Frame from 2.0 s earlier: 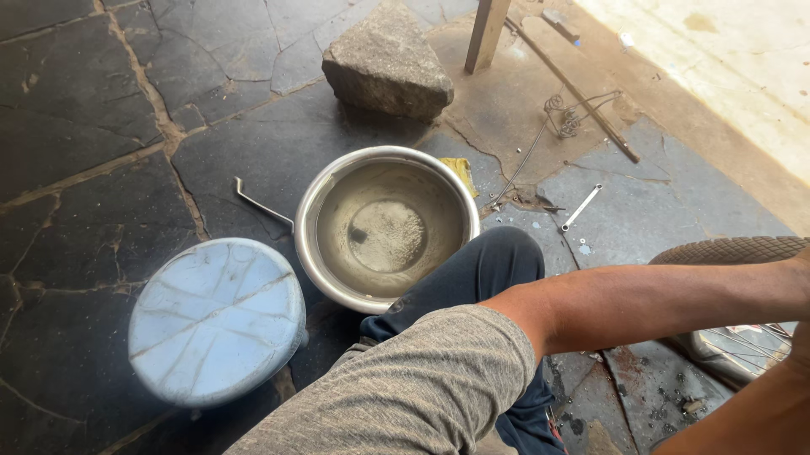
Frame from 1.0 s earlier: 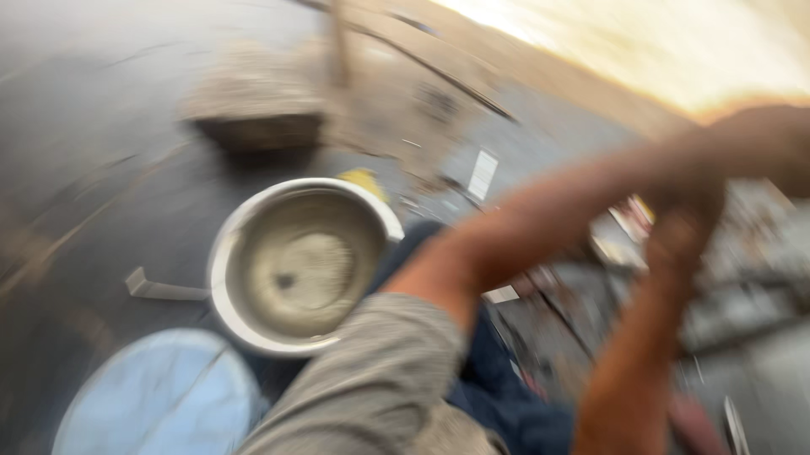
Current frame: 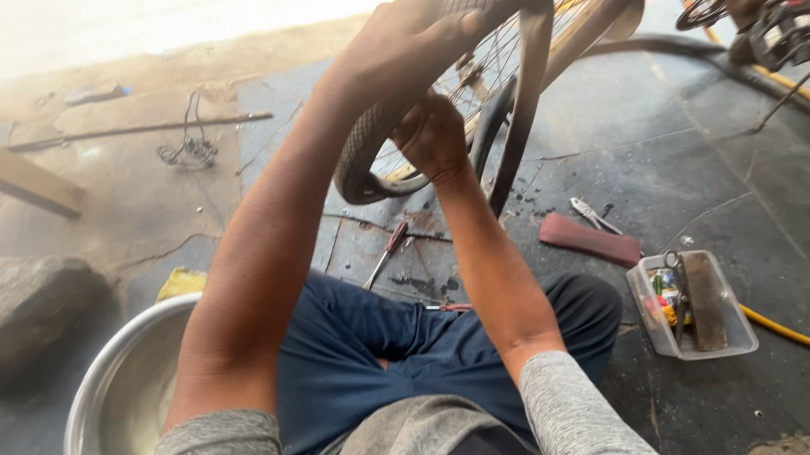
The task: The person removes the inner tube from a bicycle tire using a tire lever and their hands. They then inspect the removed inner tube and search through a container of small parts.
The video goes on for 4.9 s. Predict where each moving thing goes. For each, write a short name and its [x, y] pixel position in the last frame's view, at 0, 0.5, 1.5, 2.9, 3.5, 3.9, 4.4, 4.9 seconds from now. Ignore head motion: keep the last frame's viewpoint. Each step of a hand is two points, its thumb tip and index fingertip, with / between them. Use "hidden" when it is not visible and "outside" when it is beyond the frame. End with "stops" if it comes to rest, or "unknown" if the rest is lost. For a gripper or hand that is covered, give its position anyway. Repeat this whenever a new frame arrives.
bicycle wheel with knobby tire: [443, 88] [470, 43] [482, 45] [479, 48] [480, 41] [475, 45] stops
left hand: [496, 22]/outside [485, 5]/outside outside/[436, 2] outside outside outside outside outside
right hand: [427, 90]/[397, 80] [403, 67]/[376, 54] [407, 70]/[386, 60] [399, 67]/[381, 71] [408, 72]/[385, 64] [413, 76]/[394, 64] [416, 76]/[395, 57] [405, 88]/[393, 63]

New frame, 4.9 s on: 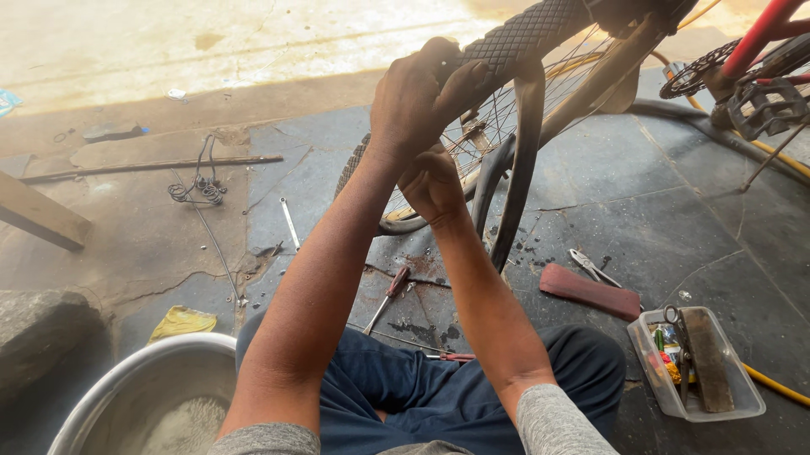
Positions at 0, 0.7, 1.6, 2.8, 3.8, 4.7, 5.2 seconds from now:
right hand: [412, 146]/[401, 123] [427, 135]/[407, 120] [416, 140]/[404, 123] [424, 141]/[405, 123] [429, 139]/[412, 125] [428, 140]/[410, 126] [421, 140]/[412, 128]

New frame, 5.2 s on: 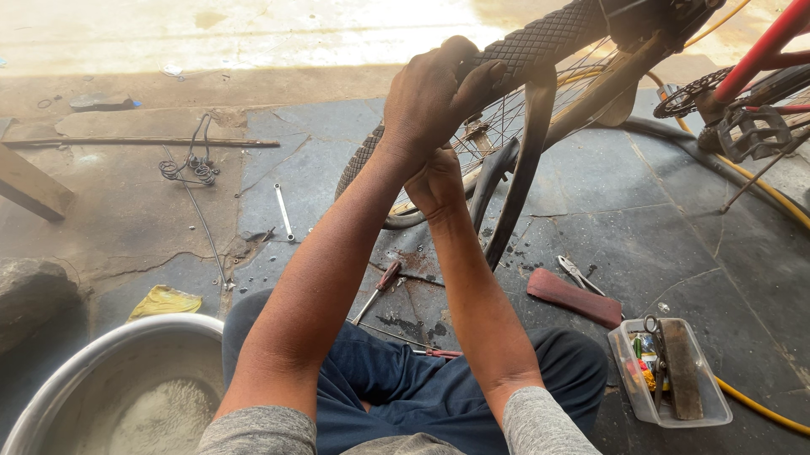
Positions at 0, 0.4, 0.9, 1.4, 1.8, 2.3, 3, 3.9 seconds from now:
bicycle wheel with knobby tire: [477, 116] [477, 116] [478, 114] [478, 114] [479, 115] [492, 128] [488, 120] [505, 136]
gray rubber inner tube: [523, 174] [523, 174] [523, 174] [523, 174] [523, 174] [523, 201] [425, 223] [452, 241]
left hand: [497, 66]/[470, 67] [498, 67]/[469, 70] [498, 71]/[472, 68] [467, 81]/[451, 106] [458, 98]/[434, 110] [479, 123]/[444, 119] [483, 126]/[450, 120] [507, 154]/[491, 150]
right hand: [425, 136]/[416, 123] [431, 133]/[414, 121] [430, 130]/[415, 117] [445, 197]/[440, 196] [460, 207]/[448, 212] [526, 161]/[563, 149] [391, 254]/[399, 250] [439, 206]/[445, 197]

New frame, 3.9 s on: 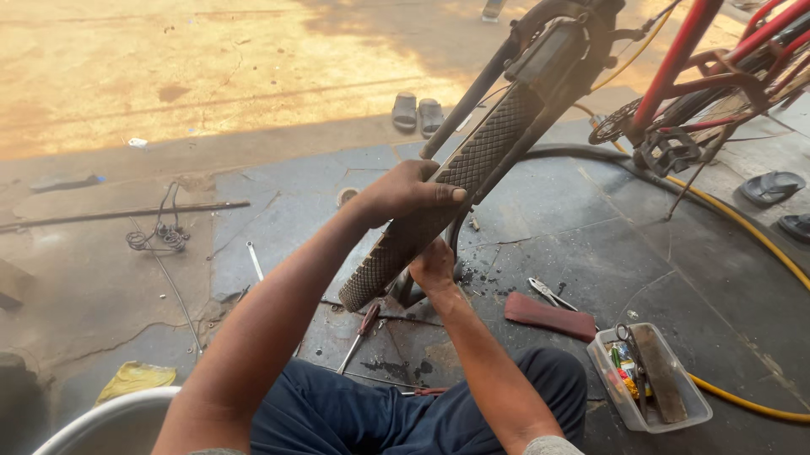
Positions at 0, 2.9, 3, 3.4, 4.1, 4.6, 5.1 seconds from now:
gray rubber inner tube: [424, 278] [423, 382] [424, 382] [421, 367] [418, 361] [420, 400] [415, 367]
right hand: [408, 246]/[413, 237] [412, 445]/[419, 423] [412, 444]/[419, 425] [426, 435]/[430, 415] [501, 318]/[516, 310] [473, 309]/[486, 309] [444, 316]/[454, 307]

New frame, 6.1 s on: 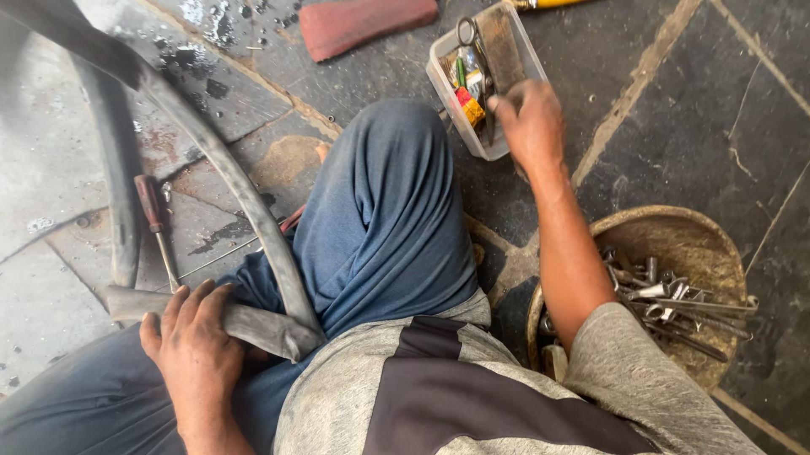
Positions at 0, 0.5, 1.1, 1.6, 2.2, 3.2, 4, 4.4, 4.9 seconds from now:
gray rubber inner tube: [228, 171] [214, 156] [213, 155] [222, 166] [223, 169] [226, 165] [223, 166] [216, 156] [219, 172]
flat brown metal file: [504, 57] [486, 57] [485, 47] [532, 82] [577, 115] [581, 110] stops
metal scissors: [480, 70] [470, 45] [476, 40] [595, 87] [567, 116] stops
yellow and silver patch packet: [470, 88] [470, 88] [470, 88] [470, 88] [470, 88] [500, 110] [492, 106] [492, 113] [502, 105]
right hand: [490, 109]/[513, 98] [467, 89]/[499, 66] [465, 72]/[502, 50] [617, 38]/[639, 39] [571, 68]/[605, 59] [489, 127]/[504, 104] [492, 103]/[497, 96] [468, 96]/[486, 85] [489, 149]/[491, 125]

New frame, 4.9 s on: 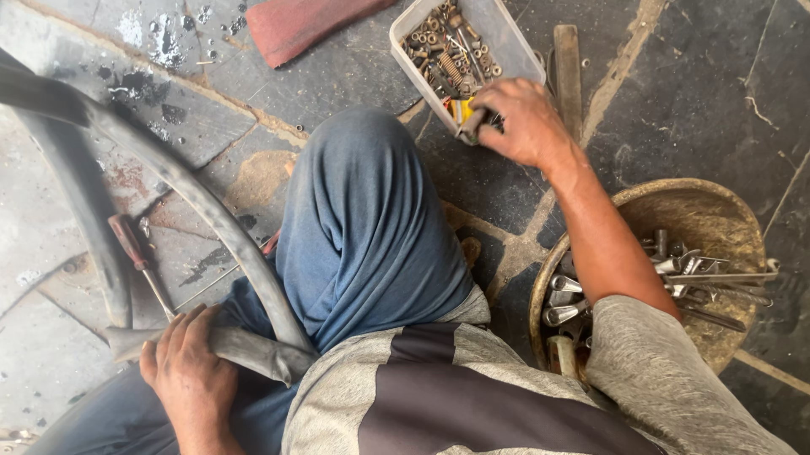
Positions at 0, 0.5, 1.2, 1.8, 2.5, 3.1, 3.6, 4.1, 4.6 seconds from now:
clear plastic parts container: [466, 61] [456, 99] [456, 99] [460, 96] [469, 95] stops
yellow and silver patch packet: [466, 112] [446, 151] stops
right hand: [475, 131]/[476, 104] [423, 168]/[425, 137] [427, 184]/[427, 145] [430, 183]/[427, 135] [449, 125]/[466, 118] [443, 130]/[449, 101] [506, 71]/[508, 63] [477, 76]/[480, 63] [482, 78]/[483, 69]

